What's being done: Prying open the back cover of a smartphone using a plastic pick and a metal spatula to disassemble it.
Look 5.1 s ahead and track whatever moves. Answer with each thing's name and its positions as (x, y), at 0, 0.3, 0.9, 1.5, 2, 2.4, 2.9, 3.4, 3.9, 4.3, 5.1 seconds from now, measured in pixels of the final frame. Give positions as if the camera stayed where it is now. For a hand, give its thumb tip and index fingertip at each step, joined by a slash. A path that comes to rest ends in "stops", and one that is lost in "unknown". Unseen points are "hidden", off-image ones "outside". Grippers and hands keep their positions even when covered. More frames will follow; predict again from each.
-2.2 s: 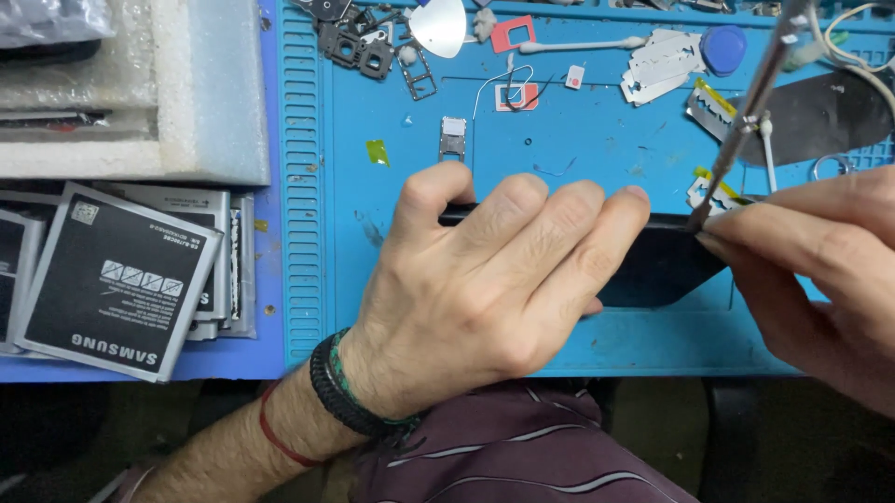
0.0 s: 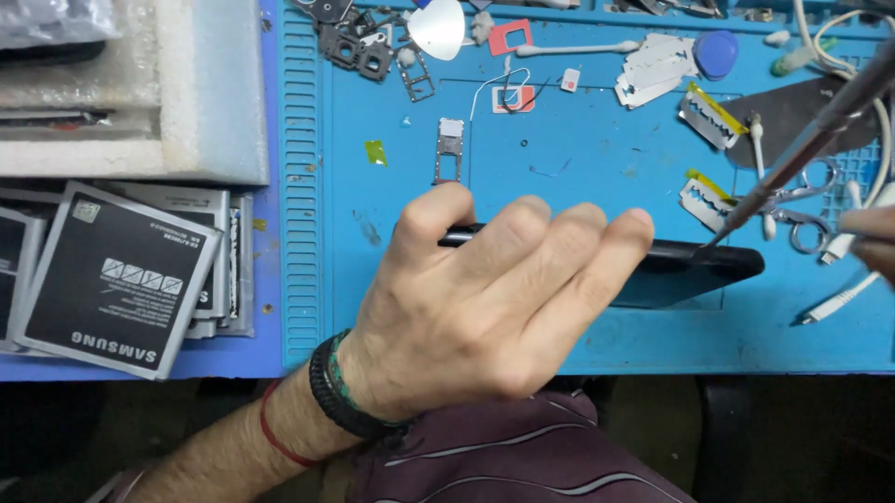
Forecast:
metal spatula: (808, 145) (804, 124) (773, 126) (794, 135) (760, 127) (746, 114) (740, 7) (742, 37) (760, 23) (761, 9) (760, 78)
left hand: (610, 237)/(635, 220) (622, 229)/(645, 218) (603, 236)/(638, 211) (621, 226)/(638, 217) (615, 232)/(635, 216) (608, 244)/(623, 205) (629, 299)/(634, 205) (597, 309)/(644, 207) (603, 296)/(631, 200) (603, 291)/(630, 201) (631, 251)/(638, 205)

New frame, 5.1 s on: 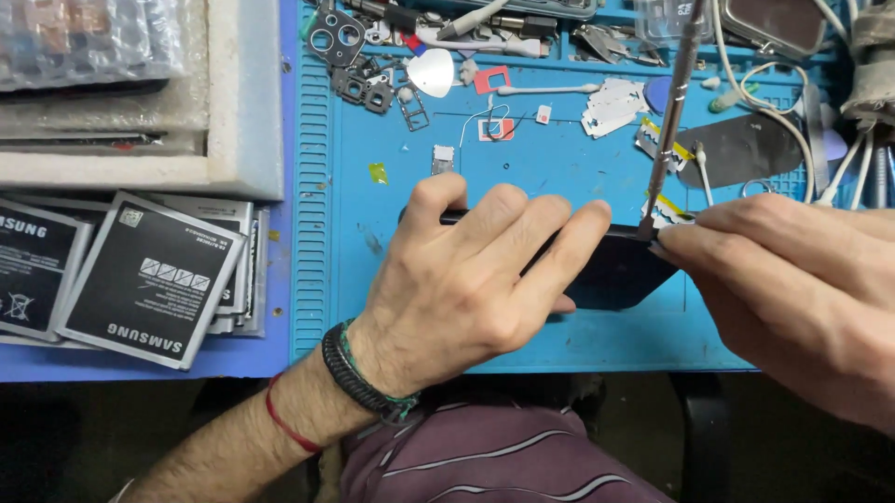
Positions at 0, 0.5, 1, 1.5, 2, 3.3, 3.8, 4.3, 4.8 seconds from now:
metal spatula: (674, 106) (677, 113) (678, 114) (678, 118) (668, 112) (681, 114) (679, 109) (686, 112) (702, 116)
thin dark blue plastic pick: hidden (740, 241) (704, 223) (712, 221) hidden hidden hidden hidden hidden
left hand: (590, 248)/(591, 207) (590, 256)/(591, 210) (600, 263)/(592, 209) (599, 254)/(596, 208) (598, 261)/(593, 209) (593, 250)/(594, 207) (591, 244)/(595, 204) (589, 245)/(596, 207) (563, 234)/(600, 212)
right hand: (696, 277)/(668, 229) (696, 285)/(677, 211) (688, 258)/(680, 231) (671, 251)/(669, 224) (681, 262)/(677, 228) (681, 271)/(673, 227) (668, 263)/(670, 227) (695, 262)/(660, 215) (671, 255)/(677, 232)

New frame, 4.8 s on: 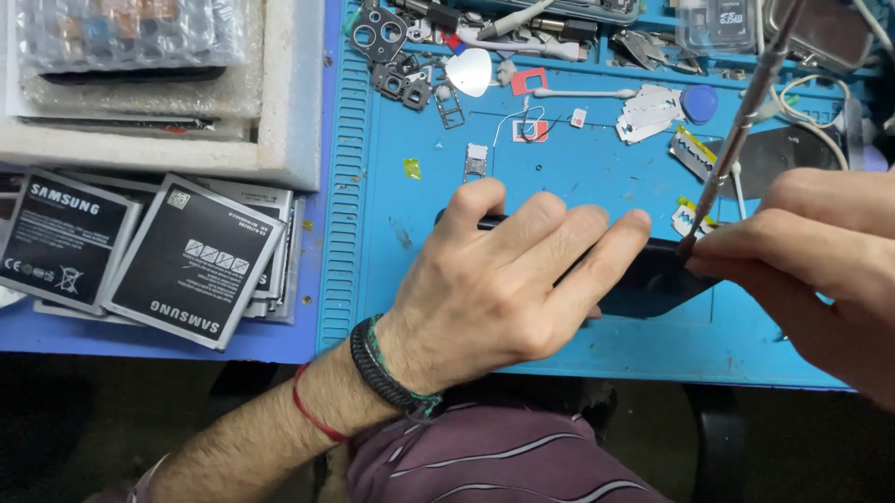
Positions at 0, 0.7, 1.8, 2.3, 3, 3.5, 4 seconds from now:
metal spatula: (741, 126) (712, 104) (818, 102) (782, 180) (732, 291) stops
thin dark blue plastic pick: hidden (777, 209) (776, 208) (797, 191) (699, 240) hidden hidden
left hand: (595, 236)/(632, 217) (601, 300)/(624, 214) (602, 279)/(622, 210) (613, 275)/(618, 206) (607, 279)/(633, 210) (611, 243)/(629, 206) (618, 240)/(634, 209)
right hand: (697, 264)/(704, 242) (774, 186)/(737, 126) (749, 141)/(716, 136) (791, 306)/(795, 274) (713, 277)/(711, 216) (692, 267)/(701, 226) (677, 232)/(685, 235)

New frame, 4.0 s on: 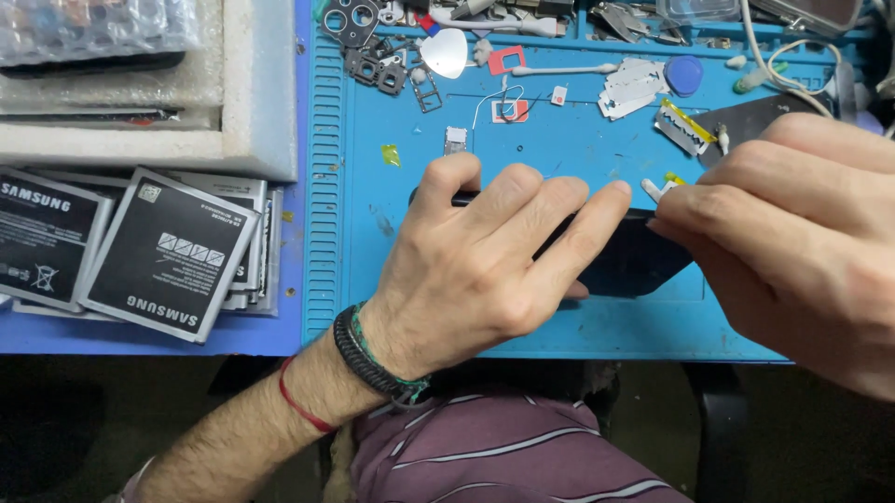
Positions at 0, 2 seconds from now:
left hand: (601, 219)/(614, 186) (589, 275)/(603, 176)
right hand: (660, 208)/(670, 211) (816, 176)/(802, 123)

